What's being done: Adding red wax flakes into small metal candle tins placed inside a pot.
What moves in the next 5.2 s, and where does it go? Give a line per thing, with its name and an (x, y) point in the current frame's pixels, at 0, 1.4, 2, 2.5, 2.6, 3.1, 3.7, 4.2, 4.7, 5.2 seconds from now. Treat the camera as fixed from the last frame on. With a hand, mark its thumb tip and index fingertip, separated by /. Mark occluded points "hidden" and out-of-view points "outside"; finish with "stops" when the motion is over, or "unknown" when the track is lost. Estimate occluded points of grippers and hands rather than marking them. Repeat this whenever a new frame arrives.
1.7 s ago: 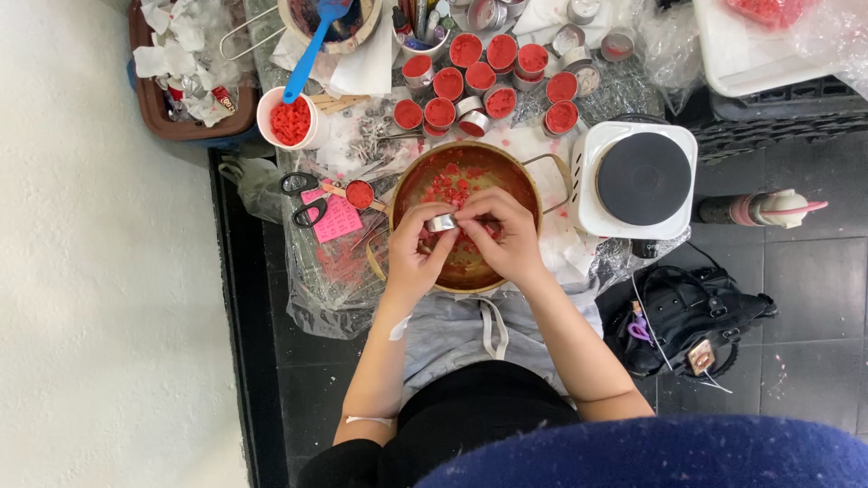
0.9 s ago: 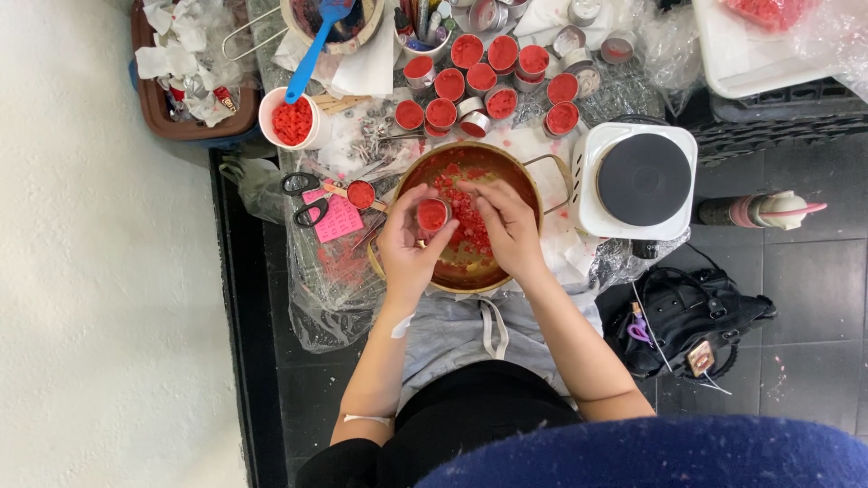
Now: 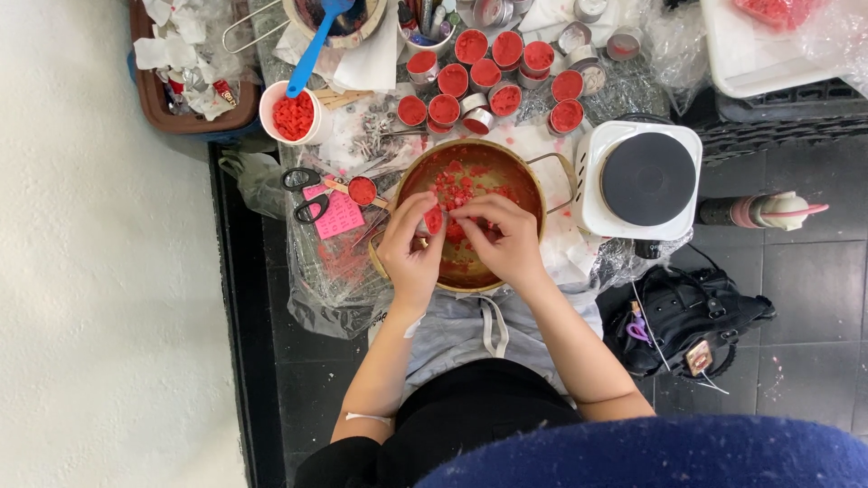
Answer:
small metal candle tin with red wax: (431, 220) (434, 209) (439, 227) (438, 223) (439, 224) (440, 226) (435, 235) (436, 233) (440, 240) (433, 209)
left hand: (443, 219)/(432, 198) (452, 221)/(417, 178) (470, 239)/(446, 205) (456, 235)/(442, 201) (455, 234)/(440, 198) (456, 233)/(449, 206) (451, 235)/(446, 223) (451, 241)/(446, 219) (456, 244)/(449, 226) (444, 218)/(424, 192)
right hand: (465, 221)/(456, 210) (483, 202)/(476, 186) (468, 239)/(461, 231) (477, 220)/(470, 207) (469, 229)/(464, 220) (468, 233)/(467, 225) (460, 237)/(460, 229) (461, 240)/(459, 234) (464, 239)/(463, 235) (474, 210)/(467, 200)

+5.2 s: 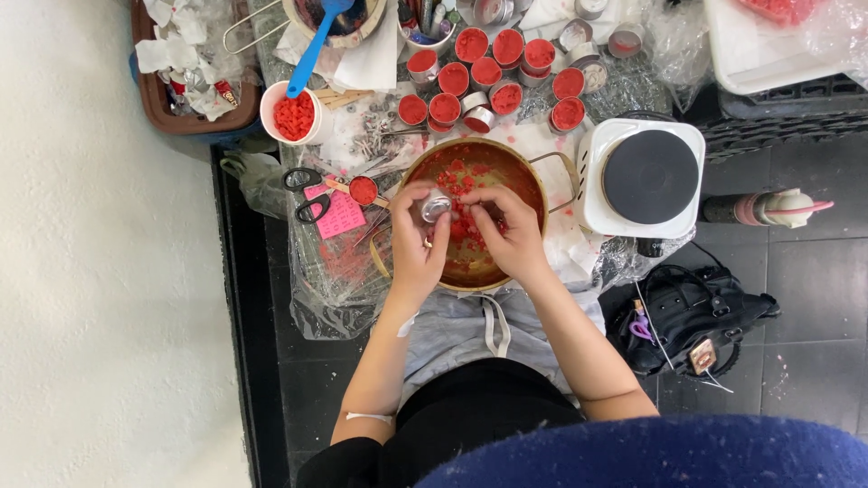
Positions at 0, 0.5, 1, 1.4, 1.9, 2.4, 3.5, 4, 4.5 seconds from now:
small metal candle tin with red wax: (434, 207) (436, 209) (439, 212) (446, 216) (459, 225) (446, 213) (440, 213) (432, 217) (438, 220)
left hand: (445, 216)/(425, 190) (442, 212)/(438, 187) (444, 214)/(440, 188) (453, 218)/(450, 194) (469, 229)/(464, 207) (450, 217)/(445, 186) (439, 210)/(440, 193) (428, 216)/(432, 198) (437, 218)/(441, 202)
right hand: (475, 208)/(468, 198) (469, 216)/(466, 208) (469, 215)/(466, 209) (471, 215)/(468, 210) (473, 215)/(473, 213) (482, 200)/(465, 175) (466, 217)/(466, 213) (467, 219)/(470, 216) (463, 221)/(463, 218)

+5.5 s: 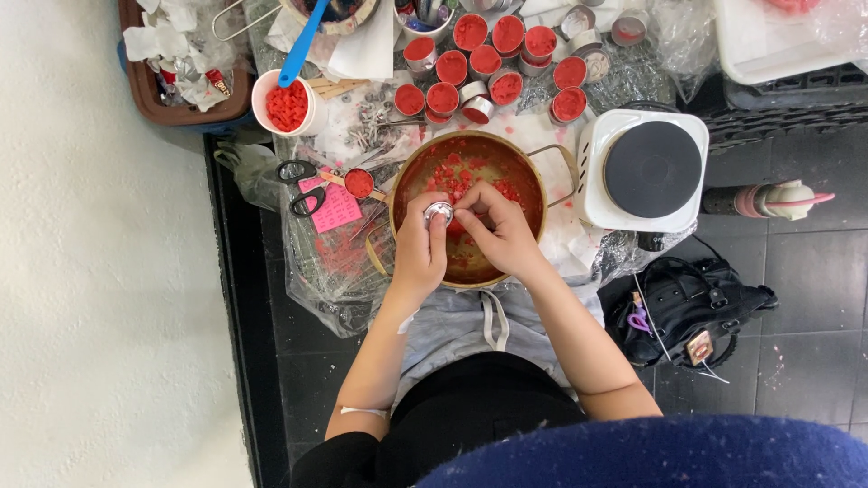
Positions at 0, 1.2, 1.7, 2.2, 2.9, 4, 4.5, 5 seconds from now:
left hand: (439, 215)/(440, 197) (434, 212)/(438, 199) (433, 212)/(437, 195) (435, 214)/(441, 199) (440, 217)/(423, 175) (445, 221)/(441, 201) (446, 225)/(444, 205) (445, 225)/(441, 208)
right hand: (460, 213)/(462, 212) (468, 203)/(471, 201) (459, 215)/(462, 213) (461, 209)/(462, 207) (476, 198)/(472, 194) (465, 212)/(463, 202) (466, 213)/(463, 205) (462, 224)/(455, 216)

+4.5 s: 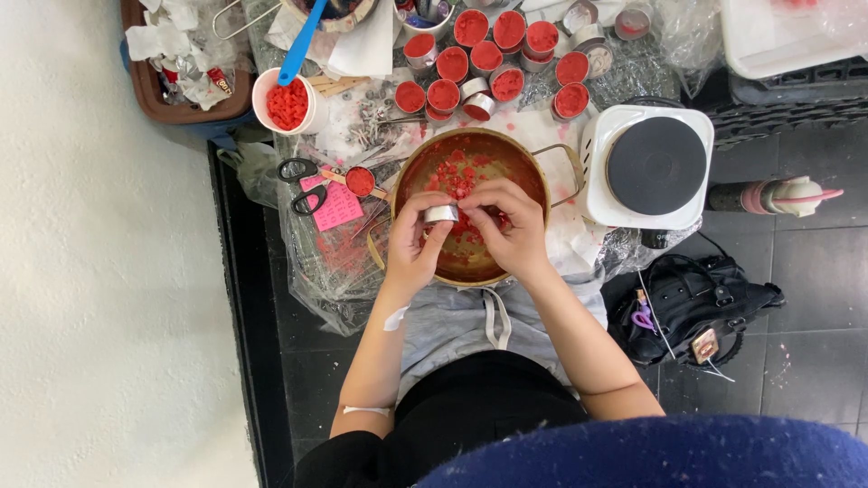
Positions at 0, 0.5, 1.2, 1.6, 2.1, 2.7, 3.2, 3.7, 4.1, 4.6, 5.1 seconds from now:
left hand: (449, 222)/(446, 201) (448, 222)/(444, 205) (447, 219)/(441, 200) (450, 218)/(446, 199) (442, 216)/(440, 196) (437, 226)/(432, 218) (452, 226)/(416, 183) (455, 225)/(436, 187) (456, 223)/(434, 182) (458, 224)/(441, 183) (458, 227)/(443, 186)
right hand: (469, 210)/(466, 202) (464, 221)/(458, 214) (463, 219)/(458, 213) (468, 209)/(466, 202) (468, 212)/(468, 208) (466, 203)/(464, 193) (457, 220)/(464, 205) (455, 224)/(459, 193) (482, 201)/(460, 192) (471, 207)/(468, 195) (470, 209)/(467, 203)

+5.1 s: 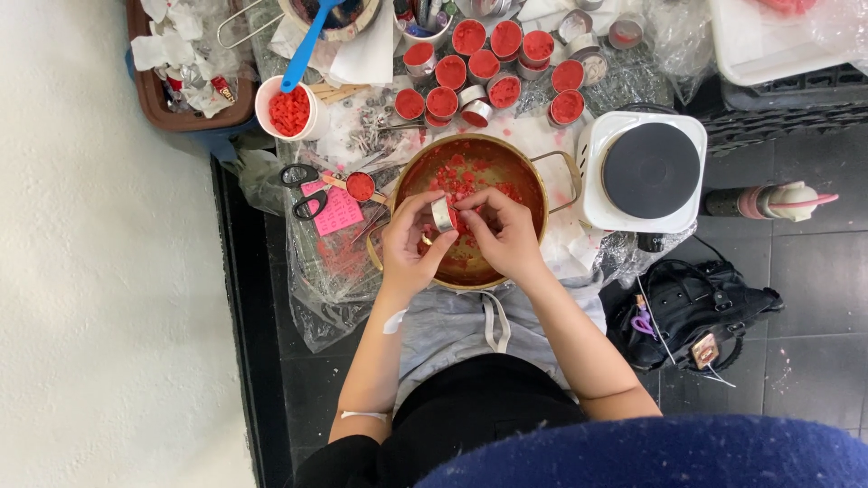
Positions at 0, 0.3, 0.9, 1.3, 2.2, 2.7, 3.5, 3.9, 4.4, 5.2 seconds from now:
left hand: (455, 232)/(439, 192) (451, 235)/(439, 195) (428, 220)/(428, 186) (433, 214)/(421, 193) (447, 224)/(414, 187) (448, 225)/(424, 194) (451, 230)/(431, 198) (453, 234)/(436, 201) (456, 235)/(440, 202) (447, 229)/(435, 194)
right hand: (467, 214)/(464, 208) (466, 215)/(463, 209) (469, 198)/(452, 181) (465, 203)/(460, 192) (461, 208)/(457, 199) (463, 207)/(458, 199) stops

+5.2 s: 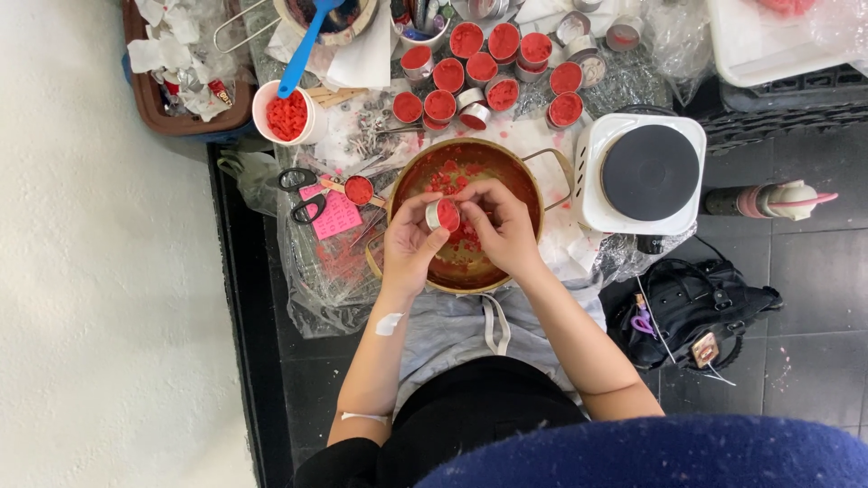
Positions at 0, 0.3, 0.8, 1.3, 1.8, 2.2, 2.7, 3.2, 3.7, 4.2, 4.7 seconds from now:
left hand: (446, 230)/(435, 195) (434, 217)/(428, 184) (428, 215)/(428, 186) (438, 219)/(432, 191) (439, 219)/(440, 194) (435, 218)/(442, 196) (439, 219)/(444, 196) (446, 225)/(452, 204) (441, 224)/(426, 188) (447, 228)/(427, 183) (449, 227)/(426, 195)
right hand: (466, 207)/(464, 198) (474, 199)/(463, 170) (459, 210)/(454, 199) (465, 208)/(455, 199) (468, 208)/(458, 197) (467, 208)/(459, 201) (468, 208)/(462, 202) (464, 205)/(461, 202) (475, 193)/(467, 168) (468, 207)/(461, 196) (461, 208)/(456, 198)

